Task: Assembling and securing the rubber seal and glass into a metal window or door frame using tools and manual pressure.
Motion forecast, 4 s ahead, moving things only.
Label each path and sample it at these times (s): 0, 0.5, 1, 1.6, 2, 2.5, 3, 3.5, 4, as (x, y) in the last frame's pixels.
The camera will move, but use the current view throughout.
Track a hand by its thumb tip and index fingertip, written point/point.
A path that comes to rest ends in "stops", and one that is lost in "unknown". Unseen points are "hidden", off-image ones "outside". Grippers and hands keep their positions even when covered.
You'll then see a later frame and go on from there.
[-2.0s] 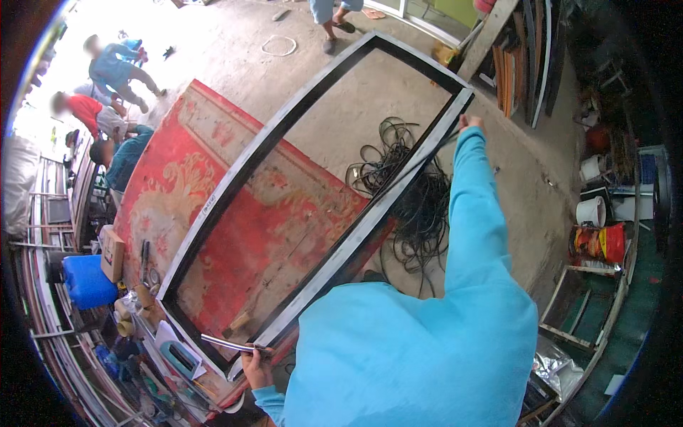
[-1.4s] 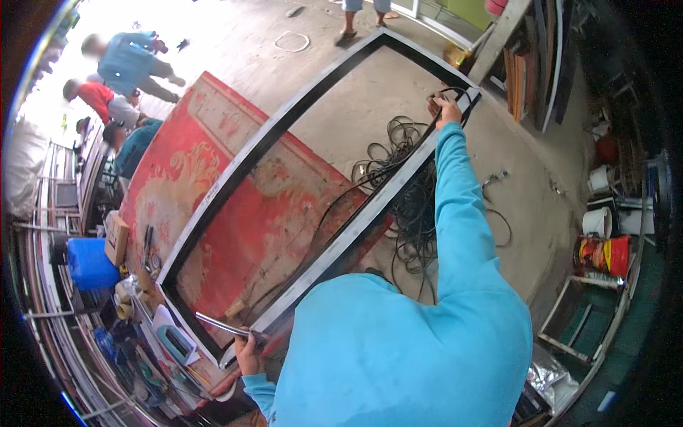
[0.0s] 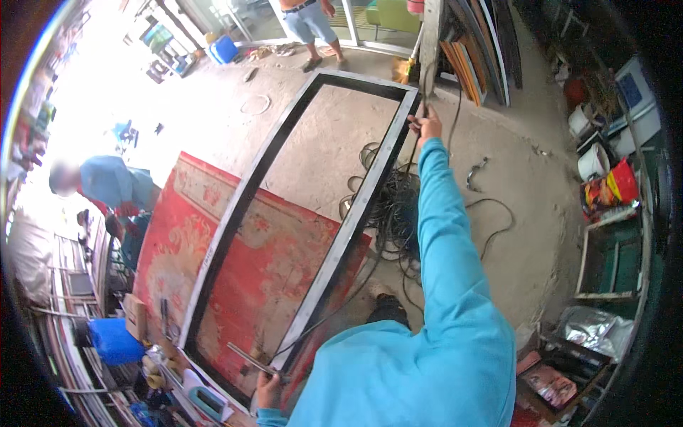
black rubber seal strip: (376, 262) (348, 288) (290, 252) (286, 280) (273, 309) (261, 331) (274, 301) hidden hidden
chrome seal roller tool: (254, 361) (263, 366) (275, 379) (260, 363) (280, 370) (261, 359) (252, 379) (251, 388) (256, 385)
left hand: (278, 375)/(274, 368) (288, 378)/(283, 372) (298, 388)/(293, 381) (280, 364)/(277, 359) (283, 375)/(276, 369) (265, 375)/(264, 372) (278, 345)/(279, 340) stops
right hand: (417, 120)/(424, 102) (361, 140)/(361, 143) (357, 100)/(357, 102) (286, 313)/(279, 310) (277, 359)/(270, 361) (268, 364)/(271, 356) (257, 381)/(249, 375) (252, 385)/(248, 384) (256, 382)/(255, 382)

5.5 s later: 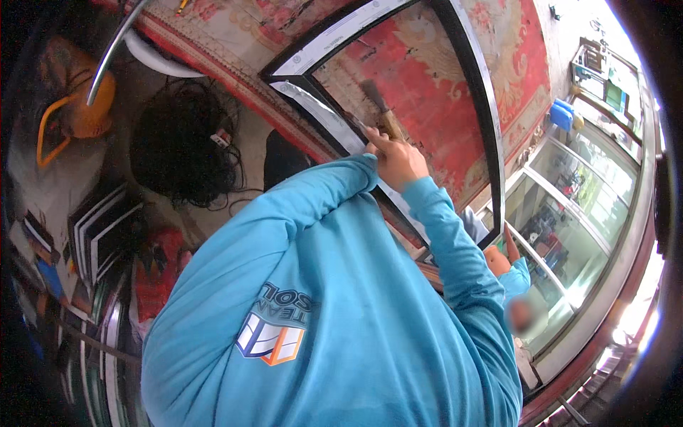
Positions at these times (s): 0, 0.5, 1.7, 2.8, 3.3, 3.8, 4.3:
chrome seal roller tool: (361, 127) (374, 142) (391, 163) (410, 194) (411, 197) (417, 210) (415, 202)
left hand: (397, 170)/(399, 155) (405, 185)/(406, 171) (421, 191)/(421, 178) (418, 210)/(419, 200) (417, 222)/(418, 213) (417, 231)/(418, 223) (425, 232)/(425, 225)
right hand: (380, 150)/(366, 128) (390, 169)/(378, 145) (398, 177)/(387, 154) (417, 211)/(411, 193) (421, 218)/(416, 202) (426, 228)/(421, 212) (425, 220)/(419, 205)

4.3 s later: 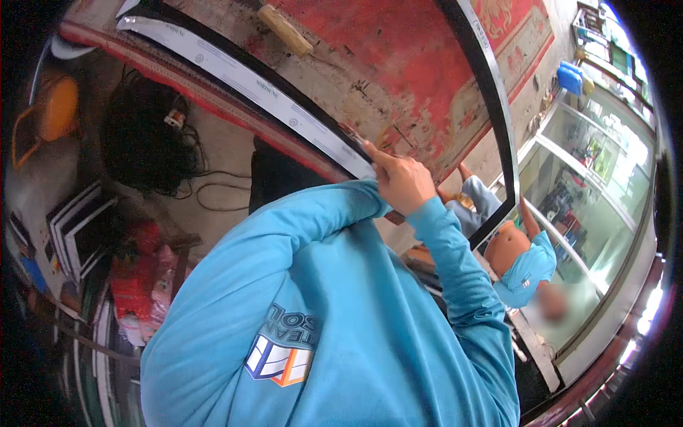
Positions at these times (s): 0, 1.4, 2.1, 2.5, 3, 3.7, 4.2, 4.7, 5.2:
chrome seal roller tool: (362, 143) (383, 155) (388, 151) (390, 151) (398, 165) (392, 149) (399, 151) (397, 153) (385, 185)
left hand: (405, 199)/(404, 190) (432, 196)/(432, 183) (450, 212)/(453, 196) (439, 199)/(444, 188) (437, 198)/(442, 184) (430, 174)/(441, 173) (405, 156)/(427, 161) (415, 160)/(431, 163) (423, 205)/(428, 185)
right hand: (382, 170)/(369, 148) (399, 176)/(390, 156) (402, 162)/(388, 144) (404, 163)/(389, 146) (411, 184)/(399, 164) (407, 174)/(396, 152) (411, 170)/(400, 150) (413, 178)/(402, 156) (401, 203)/(390, 182)

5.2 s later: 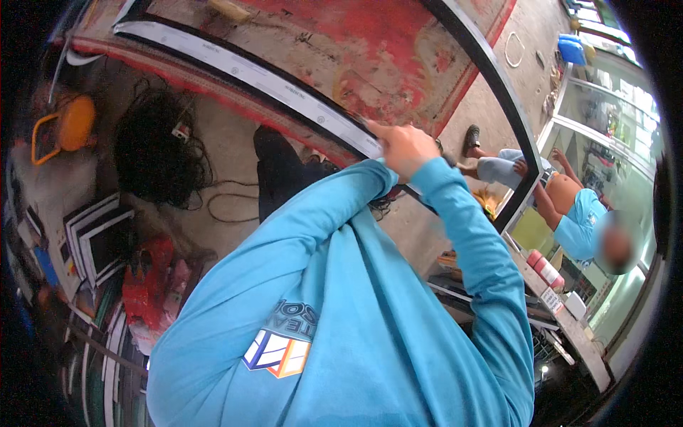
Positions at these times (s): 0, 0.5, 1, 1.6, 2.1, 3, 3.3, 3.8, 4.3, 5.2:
chrome seal roller tool: (366, 124) (386, 145) (387, 146) (398, 148) (403, 152) (409, 148) (403, 142) (410, 147) (418, 156) (407, 141)
left hand: (428, 160)/(431, 141) (424, 172)/(427, 151) (426, 185)/(429, 165) (442, 190)/(445, 172) (443, 188)/(446, 172) (441, 187)/(444, 174) (437, 189)/(440, 177) (442, 183)/(444, 173) stops
right hand: (389, 142)/(372, 122) (397, 162)/(385, 144) (402, 166)/(391, 146) (420, 172)/(409, 154) (424, 174)/(411, 156) (425, 169)/(414, 150) (421, 166)/(410, 146) (427, 167)/(414, 149) (432, 172)/(419, 153) (430, 165)/(417, 147)

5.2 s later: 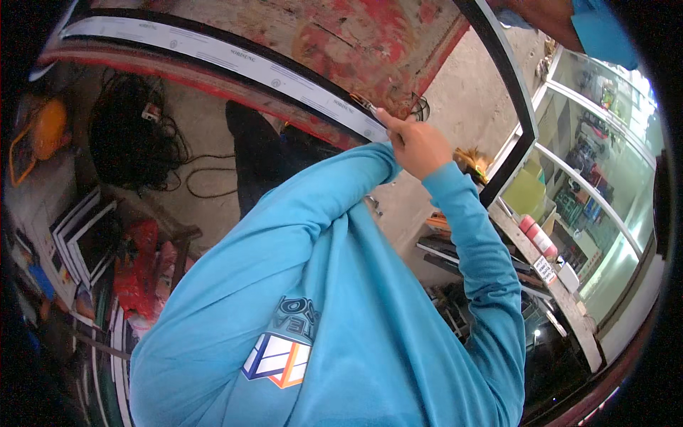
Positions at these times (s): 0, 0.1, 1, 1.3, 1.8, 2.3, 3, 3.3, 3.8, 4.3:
chrome seal roller tool: (372, 109) (378, 114) (390, 123) (402, 132) (415, 144) (422, 147) (403, 134) (346, 91) (142, 9) outside
left hand: (420, 150)/(418, 144) (420, 149)/(419, 143) (421, 159)/(425, 152) (377, 178)/(385, 176) (229, 11)/(222, 9) (232, 11)/(222, 14) (230, 11)/(220, 19) (233, 13)/(223, 21) (114, 53)/(131, 45) (139, 29)/(142, 28)
right hand: (401, 136)/(386, 116) (402, 137)/(386, 116) (408, 148)/(398, 127) (421, 156)/(407, 133) (428, 162)/(417, 144) (436, 168)/(428, 150) (419, 155)/(408, 135) (368, 110)/(352, 91) (156, 15)/(149, 8) (185, 9)/outside

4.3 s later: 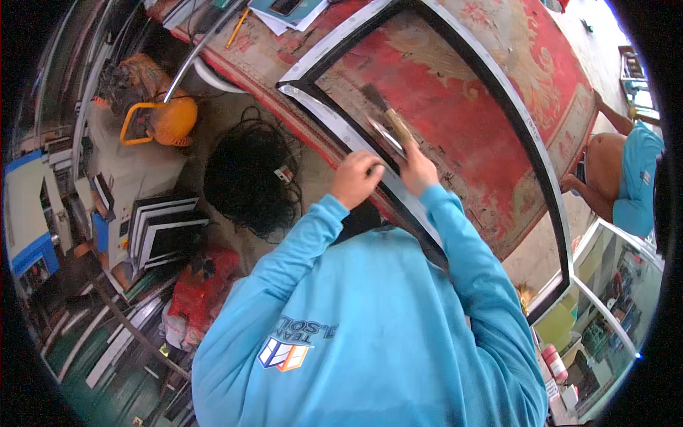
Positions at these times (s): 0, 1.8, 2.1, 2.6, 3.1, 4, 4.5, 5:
black and silver metal window frame with glass: (454, 133) (479, 187) (474, 176) (443, 180) (438, 185) (468, 184) (475, 191) (469, 196)
chrome seal roller tool: (387, 138) (498, 289) (496, 283) (459, 319) (400, 332) (373, 285) (386, 268) (383, 256)
left hand: (380, 168)/(378, 165) (339, 114)/(301, 103) (345, 123)/(297, 101) (337, 131)/(294, 99) (391, 73)/(374, 29) (466, 95)/(455, 62) (470, 116)/(466, 100) (387, 137)/(403, 120)
right hand: (402, 161)/(404, 146) (491, 295)/(491, 299) (487, 289)/(488, 295) (447, 324)/(448, 328) (386, 332)/(386, 338) (361, 279)/(349, 287) (375, 261)/(364, 269) (372, 250)/(363, 253)

